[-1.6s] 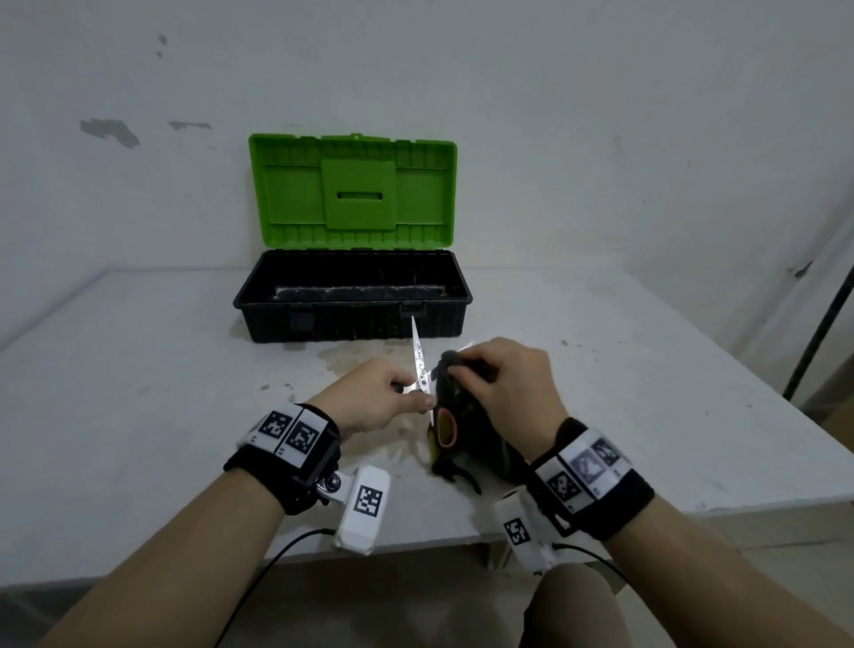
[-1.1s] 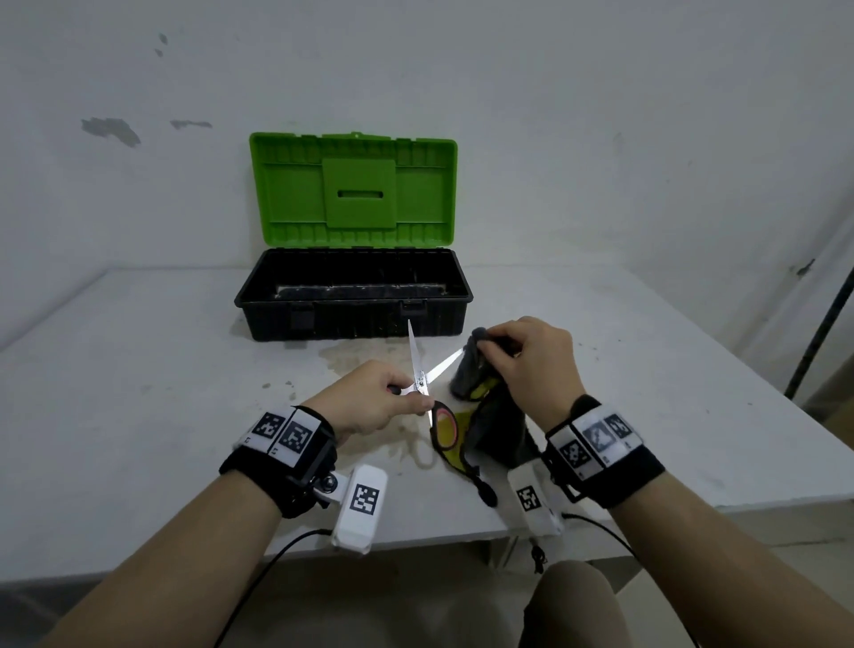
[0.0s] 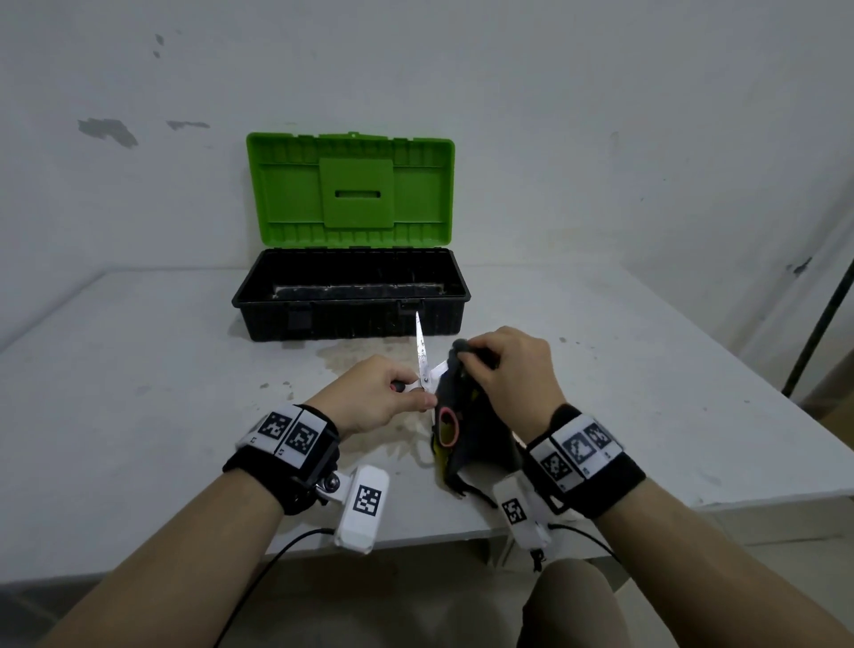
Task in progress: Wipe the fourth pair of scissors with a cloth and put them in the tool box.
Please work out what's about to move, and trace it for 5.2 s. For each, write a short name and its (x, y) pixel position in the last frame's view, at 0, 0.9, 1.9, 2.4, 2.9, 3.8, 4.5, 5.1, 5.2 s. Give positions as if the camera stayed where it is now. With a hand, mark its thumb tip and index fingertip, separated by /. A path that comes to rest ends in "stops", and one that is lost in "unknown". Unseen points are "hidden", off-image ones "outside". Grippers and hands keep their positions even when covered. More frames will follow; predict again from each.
scissors with red and black handles: (426, 382) (424, 388) (402, 381) (410, 385) (416, 388) (416, 387) (423, 386) stops
dark gray and yellow cloth: (471, 422) (506, 408) (499, 411) (459, 422) (456, 427) (461, 440) (467, 437) (465, 437) (475, 430)
left hand: (437, 398)/(395, 408) (432, 409)/(402, 414) (364, 340)/(376, 360) (378, 331)/(384, 352) (378, 330)/(387, 354) (383, 326)/(392, 351) stops
right hand: (465, 353)/(463, 346) (505, 338)/(508, 335) (499, 344)/(497, 343) (448, 373)/(443, 360) (441, 376)/(430, 366) (438, 385)/(433, 376) (452, 377)/(444, 369) (450, 375)/(443, 366) (470, 357)/(462, 349)

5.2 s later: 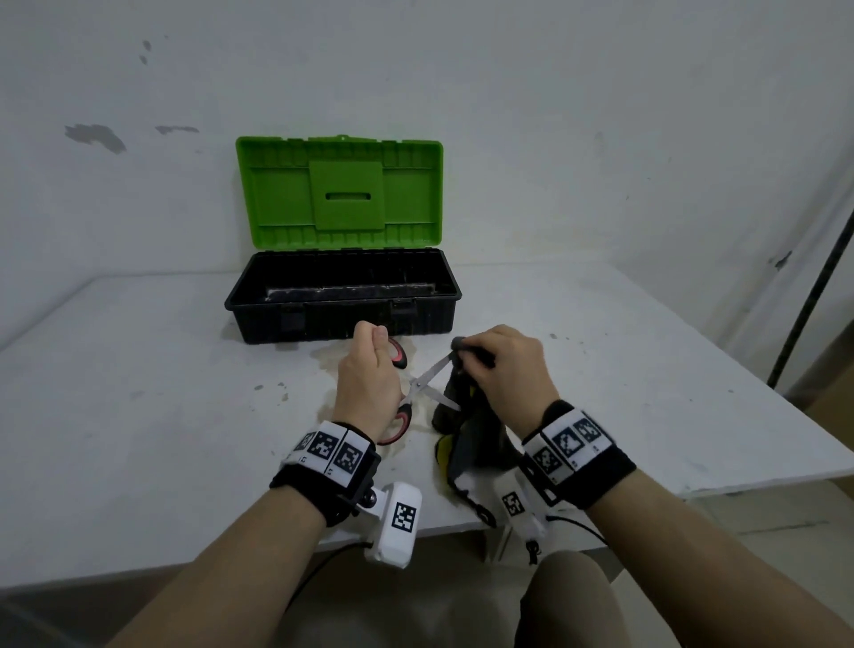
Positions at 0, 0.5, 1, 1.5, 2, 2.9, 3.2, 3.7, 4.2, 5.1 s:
dark gray and yellow cloth: (468, 425) (474, 422) (458, 414) (453, 421) (492, 391) (444, 461) (452, 452) (443, 454) (445, 448) (442, 443)
left hand: (379, 322)/(386, 349) (383, 318)/(390, 345) (382, 328)/(392, 356) (374, 326)/(387, 356) (371, 327)/(382, 356) (382, 336)/(391, 360) (362, 327)/(372, 350) (375, 329)/(383, 353) (388, 331)/(396, 354) (379, 329)/(389, 356)
right hand: (461, 354)/(454, 346) (465, 349)/(464, 342) (443, 355)/(438, 347) (441, 370)/(435, 351) (478, 338)/(475, 328) (419, 393)/(412, 388) (423, 384)/(418, 374) (412, 388)/(405, 370) (420, 369)/(424, 381) (415, 393)/(411, 385)

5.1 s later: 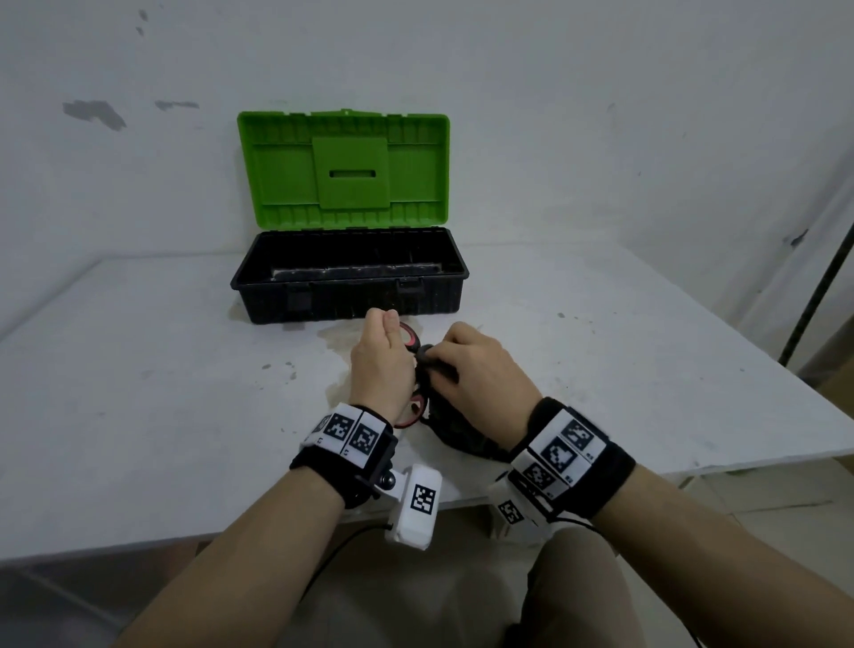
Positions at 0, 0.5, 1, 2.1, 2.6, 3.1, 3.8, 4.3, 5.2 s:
scissors with red and black handles: (415, 361) (408, 369) (415, 363) (377, 314) (404, 379) (401, 379) (406, 351) (430, 364) (441, 364)
dark gray and yellow cloth: (451, 420) (445, 426) (469, 413) (494, 401) (500, 404) (502, 405) (496, 403) (492, 405) (485, 408)
left hand: (386, 306)/(396, 334) (371, 307)/(384, 331) (364, 310)/(380, 336) (380, 328)/(372, 344) (413, 410)/(389, 408) (394, 387)/(384, 397) (403, 352)/(393, 375) (441, 394)/(435, 380) (445, 363)/(433, 385)
right hand: (423, 370)/(419, 363) (419, 379)/(413, 372) (460, 341)/(453, 336) (487, 328)/(485, 324) (498, 333)/(498, 329) (499, 334)/(497, 331) (489, 336)/(487, 329) (488, 347)/(480, 322) (466, 358)/(462, 341)

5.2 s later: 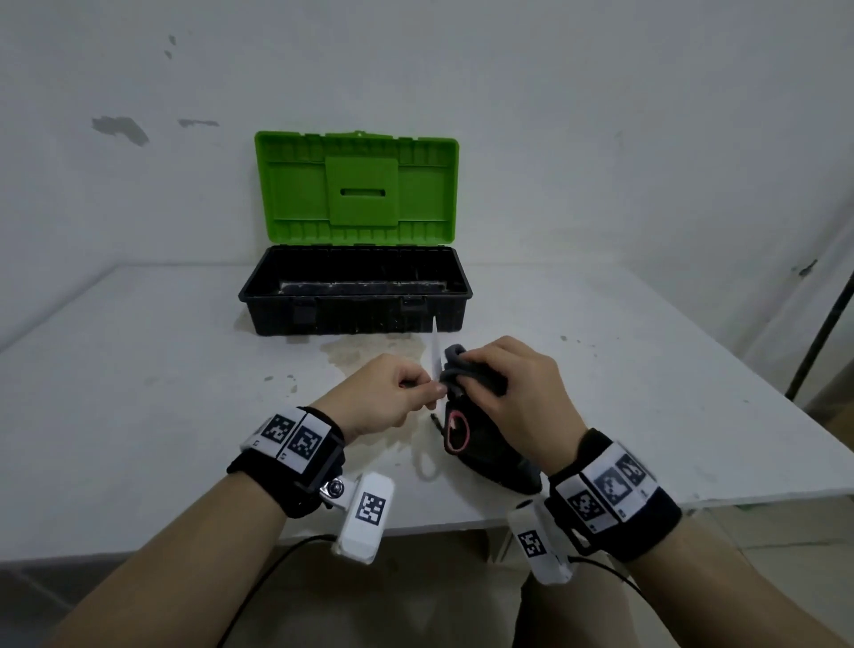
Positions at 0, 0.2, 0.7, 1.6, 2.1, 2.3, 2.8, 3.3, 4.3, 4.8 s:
scissors with red and black handles: (439, 383) (442, 384) (441, 379) (433, 374) (428, 372) (437, 377) (429, 378) (425, 385) (426, 367) (424, 370)
dark gray and yellow cloth: (480, 430) (479, 433) (479, 420) (471, 376) (518, 377) (482, 413) (484, 369) (505, 395) (503, 413) (457, 434)
left hand: (443, 383)/(430, 405) (443, 385)/(428, 406) (447, 385)/(425, 407) (438, 377)/(424, 400) (432, 375)/(418, 399) (443, 379)/(426, 400) (435, 379)/(421, 404) (430, 387)/(417, 404) (411, 349)/(407, 359) (408, 335)/(418, 352)
right hand: (463, 379)/(460, 362) (458, 378)/(453, 363) (474, 361)/(472, 350) (463, 363)/(461, 352) (514, 327)/(513, 322) (465, 358)/(465, 346) (480, 352)/(478, 341) (508, 330)/(506, 324) (484, 353)/(476, 334) (449, 373)/(446, 359)

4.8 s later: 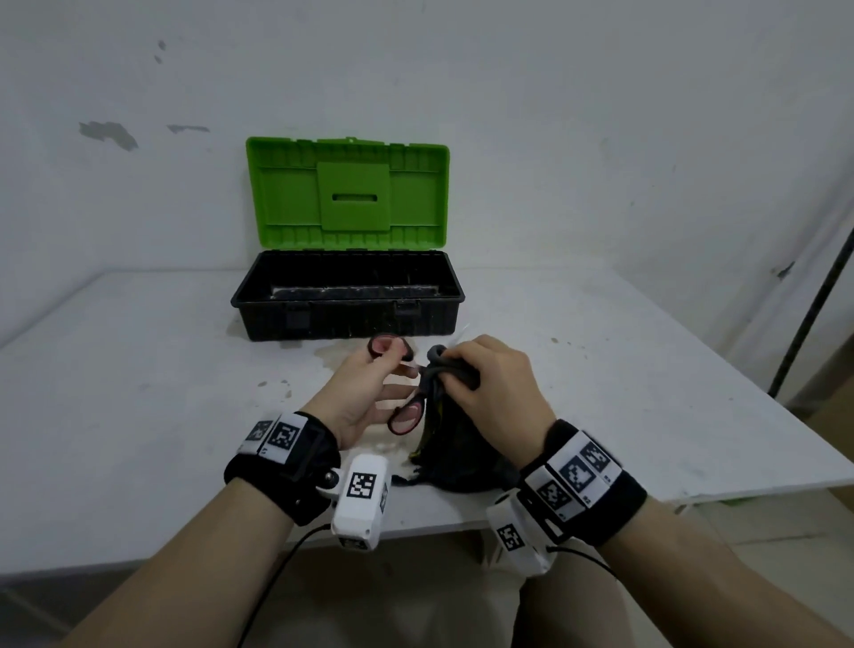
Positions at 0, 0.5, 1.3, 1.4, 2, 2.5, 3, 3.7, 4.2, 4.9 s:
scissors with red and black handles: (419, 373) (405, 379) (407, 374) (409, 375) (412, 380) (409, 372) (400, 363) (408, 376) (401, 377) (410, 375)
dark gray and yellow cloth: (454, 436) (444, 437) (464, 407) (458, 402) (454, 412) (439, 417) (436, 417) (449, 410) (442, 419) (464, 407)
left hand: (403, 339)/(414, 355) (376, 328)/(387, 353) (364, 326)/(381, 348) (366, 326)/(383, 348) (374, 329)/(390, 351) (378, 323)/(391, 349) (356, 314)/(372, 336) (363, 331)/(381, 356) stops
right hand: (445, 375)/(441, 362) (431, 386)/(428, 370) (475, 339)/(471, 332) (465, 349)/(461, 339) (451, 366)/(446, 353) (435, 371)/(430, 360) (430, 368)/(425, 356) (451, 353)/(445, 346) (438, 369)/(433, 361) (470, 347)/(464, 339)

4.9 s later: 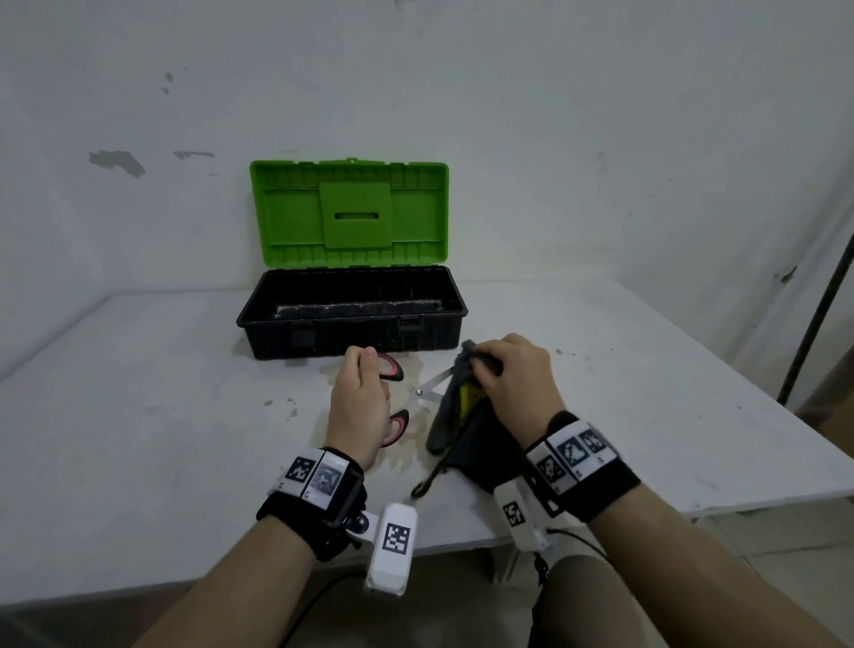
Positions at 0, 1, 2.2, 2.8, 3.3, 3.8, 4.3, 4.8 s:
dark gray and yellow cloth: (470, 422) (434, 437) (454, 434) (433, 448) (446, 432) (446, 434) (485, 416) (464, 431)
left hand: (366, 346)/(388, 372) (361, 340)/(382, 363) (365, 348)/(390, 370) (363, 344)/(391, 364) (372, 345)/(396, 364) (376, 344)/(402, 365) (371, 345)/(399, 364) (383, 345)/(408, 367)
right hand: (474, 362)/(468, 354) (426, 376)/(420, 376) (445, 369)/(434, 364) (423, 408)/(421, 397) (450, 370)/(444, 362) (447, 383)/(443, 377) (490, 352)/(489, 348) (461, 373)/(460, 357)

